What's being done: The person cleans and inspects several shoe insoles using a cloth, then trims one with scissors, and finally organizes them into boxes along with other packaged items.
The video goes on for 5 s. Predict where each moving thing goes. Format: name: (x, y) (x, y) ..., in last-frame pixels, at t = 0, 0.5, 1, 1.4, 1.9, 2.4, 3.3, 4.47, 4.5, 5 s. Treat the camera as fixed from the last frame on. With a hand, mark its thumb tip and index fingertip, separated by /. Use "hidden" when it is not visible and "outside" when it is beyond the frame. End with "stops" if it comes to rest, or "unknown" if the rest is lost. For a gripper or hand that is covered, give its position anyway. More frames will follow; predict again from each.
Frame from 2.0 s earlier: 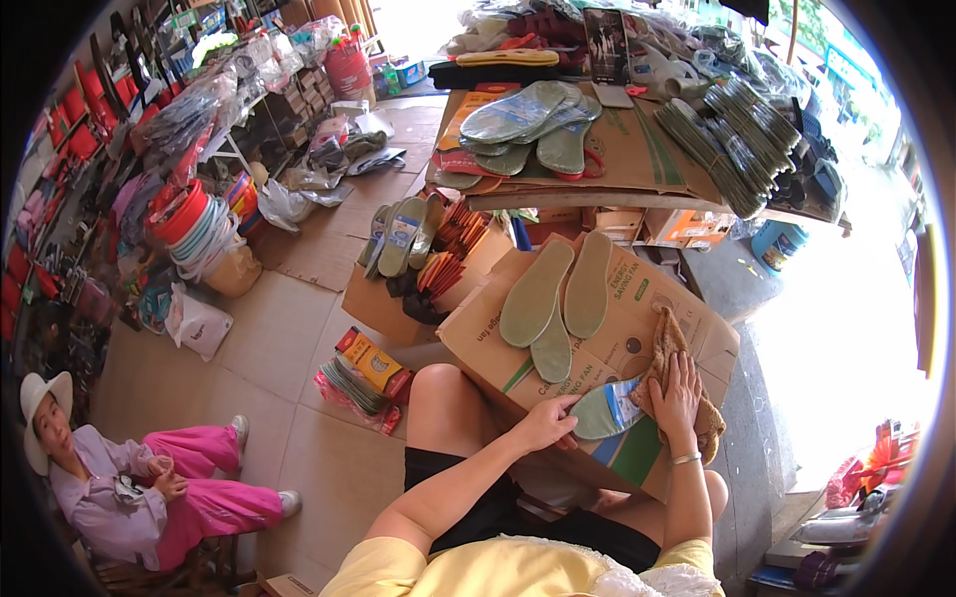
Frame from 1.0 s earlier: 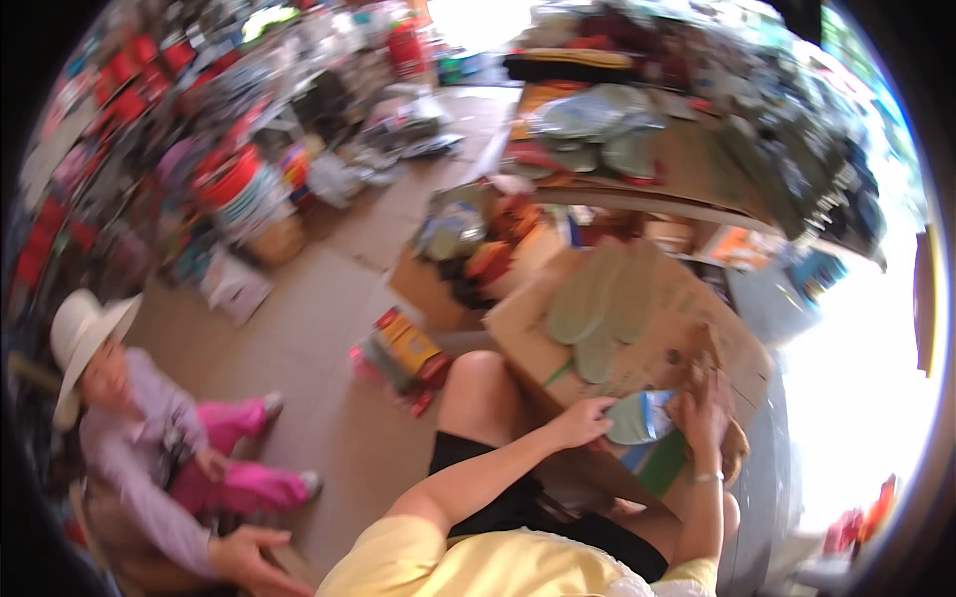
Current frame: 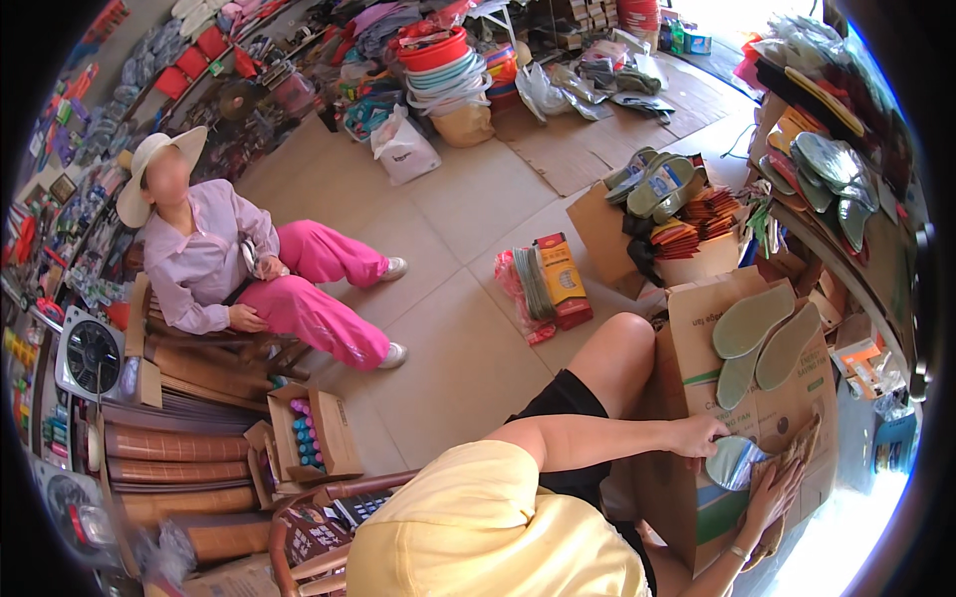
brown cloth: (781, 484) (781, 481) (781, 480) hidden hidden hidden hidden (775, 468) (773, 471) (717, 491)
left hand: (709, 450)/(726, 446) (711, 450)/(725, 447) (711, 450)/(725, 446) (709, 451)/(725, 447) (710, 451)/(726, 447) (711, 451)/(724, 451) (711, 451)/(725, 448) (712, 455)/(728, 448) (711, 455)/(729, 447) (692, 447)/(712, 430)

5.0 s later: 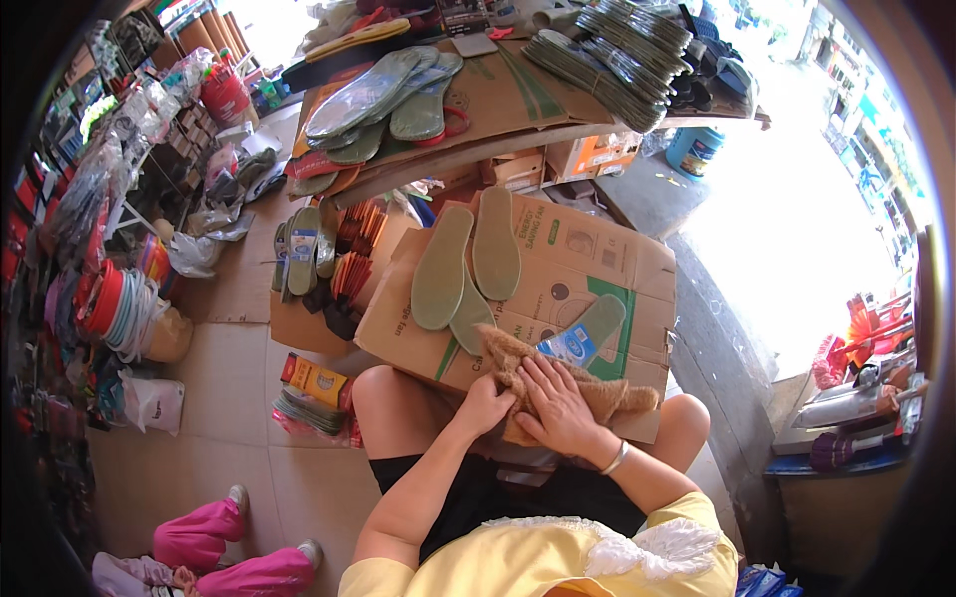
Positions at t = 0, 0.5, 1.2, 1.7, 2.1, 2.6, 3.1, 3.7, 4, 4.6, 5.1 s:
green insole with blue label: (572, 343) (566, 348) (563, 380) (562, 371) (557, 371) (530, 329) (446, 324) (433, 313) (492, 312) (515, 342) (516, 369)
brown cloth: (568, 388) (590, 347) (613, 361) (625, 368) (590, 374) (551, 390) (554, 420) (581, 352) (512, 333) (606, 306) (597, 346)
left hand: (512, 387)/(513, 357) (519, 384)/(522, 359) (523, 401)/(540, 369) (493, 398)/(512, 375) (548, 391)/(556, 365) (514, 368)/(501, 326) (462, 342)/(441, 320) (396, 330)/(369, 313) (478, 337)/(455, 316) (398, 350)/(413, 329) (452, 393)/(448, 372)
right hand: (526, 409)/(528, 364) (565, 354)/(564, 320) (598, 365)/(599, 343) (616, 363)/(619, 349) (586, 377)/(588, 362) (541, 358)/(539, 343) (511, 382)/(520, 346) (602, 317)/(590, 301) (498, 373)/(488, 323) (595, 312)/(611, 297) (600, 342)/(609, 333)

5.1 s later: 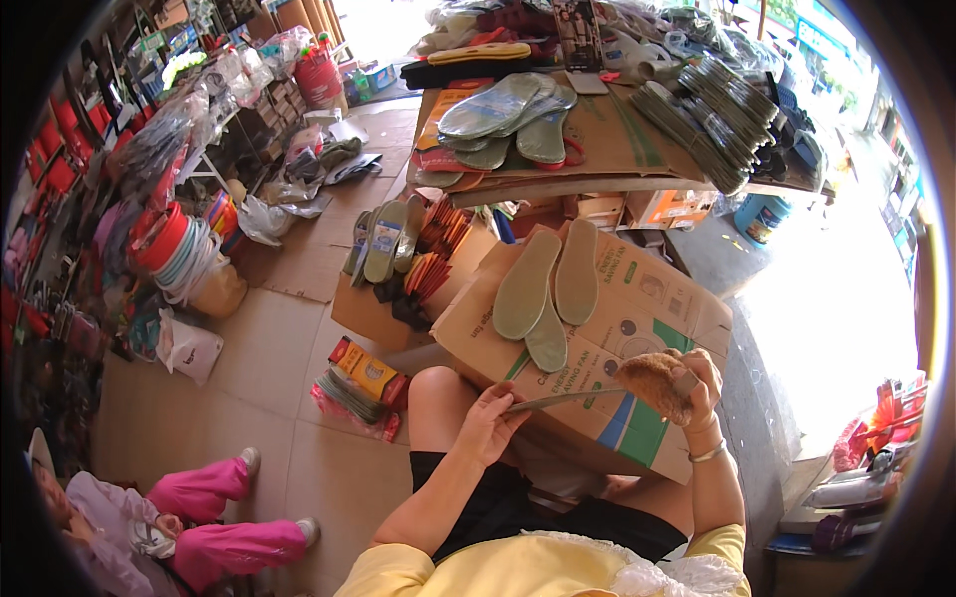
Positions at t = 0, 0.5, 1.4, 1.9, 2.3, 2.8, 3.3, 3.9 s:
green insole with blue label: (571, 397) (581, 384) (606, 380) (608, 380) (610, 375) (582, 364) (468, 86) (490, 100)
brown cloth: (660, 384) (697, 342) (564, 416) (565, 420) (601, 390) (657, 364) (655, 358) (663, 361)
left hand: (512, 406)/(512, 386) (533, 422)/(529, 383) (546, 393)/(571, 387) (538, 384)/(583, 388) (569, 408)/(578, 389) (520, 413)/(524, 374) (449, 152)/(472, 108) (666, 501)/(686, 484)
right hand: (663, 380)/(674, 373) (688, 355)/(700, 335) (567, 423)/(561, 394) (565, 430)/(559, 403) (600, 403)/(596, 375) (659, 360)/(669, 336) (648, 364)/(661, 333) (655, 367)/(667, 337)

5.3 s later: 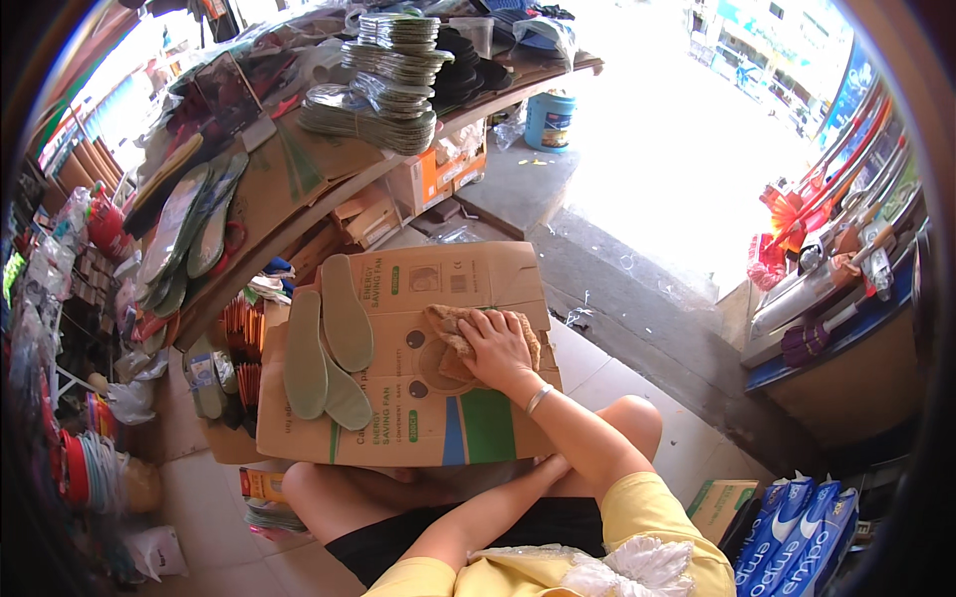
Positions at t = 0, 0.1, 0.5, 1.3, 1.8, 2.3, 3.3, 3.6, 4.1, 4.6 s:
brown cloth: (475, 345) (477, 345) (479, 343) (480, 343) (487, 350) (481, 350) (429, 413) (499, 338) (496, 344) (441, 419)
green insole with blue label: (305, 354) (305, 354) (305, 354) (305, 354) (305, 354) (307, 352) (418, 414) (419, 416) (418, 424) (395, 417)
left hand: (598, 435)/(600, 431) (598, 434)/(600, 431) (600, 433)/(602, 429) (597, 434)/(597, 429) (438, 481)/(439, 475) (338, 397)/(297, 363) (376, 452)/(379, 436) (382, 452)/(382, 434) (385, 459)/(386, 441) (384, 469)/(390, 450)
right hand: (467, 355)/(464, 322) (466, 355)/(463, 322) (467, 357)/(464, 322) (467, 353)/(464, 320) (483, 374)/(472, 337) (480, 362)/(472, 328) (424, 439)/(402, 419) (469, 336)/(457, 320) (454, 350)/(454, 339) (412, 440)/(400, 416)

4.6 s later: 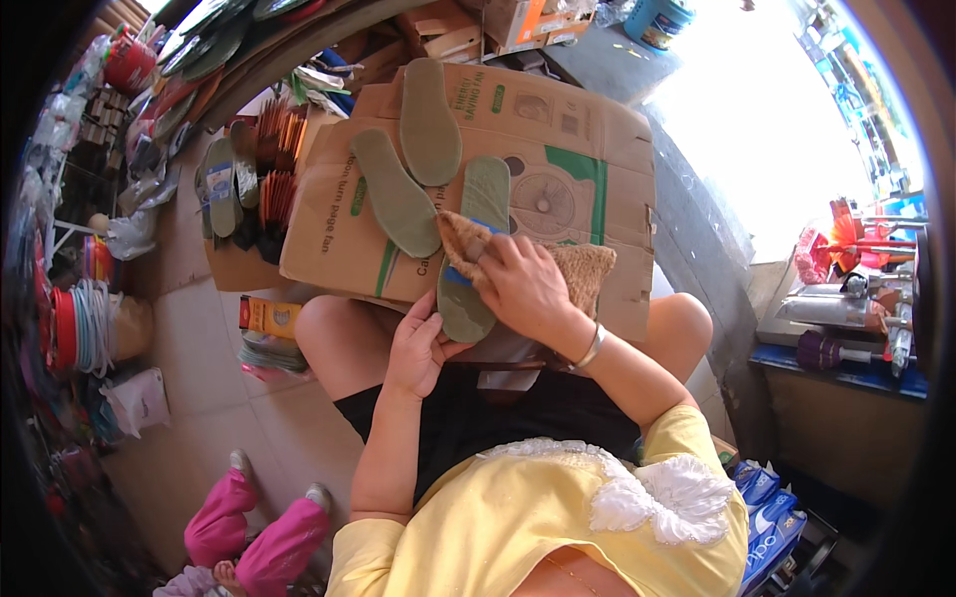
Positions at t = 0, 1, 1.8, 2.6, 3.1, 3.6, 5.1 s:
brown cloth: (526, 266) (527, 273) (618, 206) (545, 277) (622, 210) stops
green insole with blue label: (475, 251) (496, 238) (510, 252) (521, 230) (533, 238) stops
red-handled scissors: outside outside outside outside outside outside (559, 273)
left hand: (438, 313)/(448, 291) (451, 323)/(465, 296) (458, 329)/(464, 314) (468, 321)/(443, 301) (488, 319)/(473, 287) (420, 198)/(409, 156) (558, 327)/(546, 310)
right hand: (484, 284)/(477, 251) (515, 312)/(508, 271) (569, 188)/(574, 172) (482, 322)/(473, 294) (599, 215)/(608, 190) (569, 218)/(578, 180) (554, 271)/(535, 240)

